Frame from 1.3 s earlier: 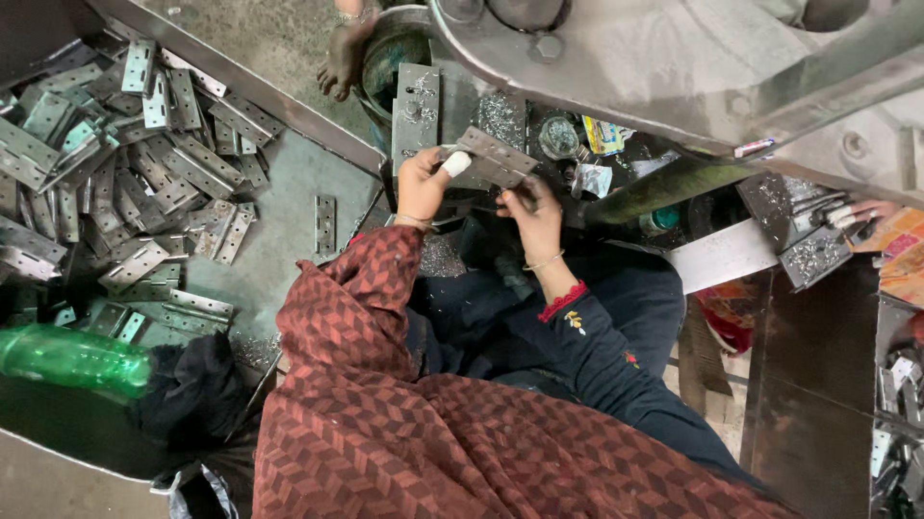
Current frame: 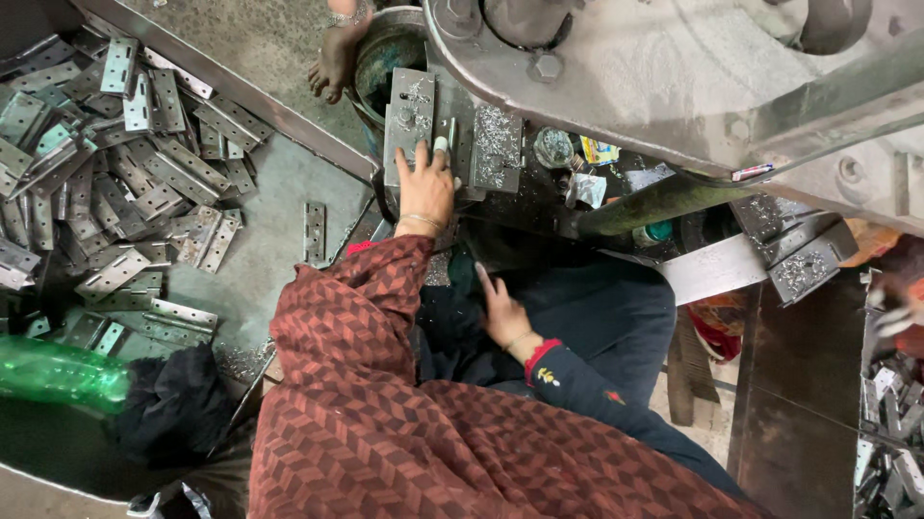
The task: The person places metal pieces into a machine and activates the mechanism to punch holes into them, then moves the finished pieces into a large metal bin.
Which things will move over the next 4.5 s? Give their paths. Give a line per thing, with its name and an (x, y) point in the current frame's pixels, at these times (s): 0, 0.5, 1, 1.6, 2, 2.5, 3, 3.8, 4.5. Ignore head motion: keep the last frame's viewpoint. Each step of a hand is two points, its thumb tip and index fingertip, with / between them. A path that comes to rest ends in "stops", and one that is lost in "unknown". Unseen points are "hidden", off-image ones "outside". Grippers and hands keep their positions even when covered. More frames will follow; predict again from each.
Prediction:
steel hinge with holes: (450, 137) (448, 124) (448, 119) (450, 115) (451, 112) (458, 102) (276, 171) hidden hidden
steel hinge with holes: (315, 231) (315, 231) (315, 231) (315, 231) (315, 231) (315, 231) (315, 231) (315, 229) (294, 181)
black machine lever handle: (465, 274) (462, 263) (463, 263) (464, 257) (465, 269) (467, 270) (466, 268) (469, 257) (472, 254)
left hand: (443, 180)/(441, 171) (441, 163)/(440, 152) (446, 154)/(440, 147) (444, 166)/(434, 145) (454, 170)/(439, 150) (453, 155)/(448, 142) (301, 179)/(283, 161) (322, 227)/(302, 203) (284, 180)/(257, 137)
right hand: (484, 310)/(480, 262) (478, 301)/(478, 258) (479, 296)/(476, 251) (481, 290)/(476, 244) (479, 308)/(478, 260) (481, 305)/(479, 263) (474, 299)/(470, 257) (476, 285)/(472, 243) (480, 289)/(470, 247)

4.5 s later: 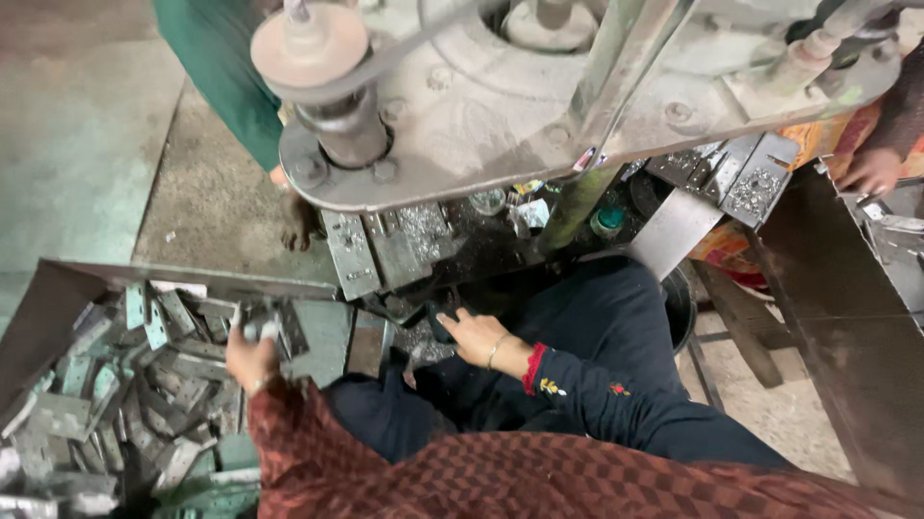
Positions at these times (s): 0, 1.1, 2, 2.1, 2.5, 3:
steel hinge with holes: (270, 327) (387, 234) (383, 226) (381, 225) (374, 224) (374, 218)
left hand: (272, 329)/(241, 305) (400, 272)/(393, 268) stops

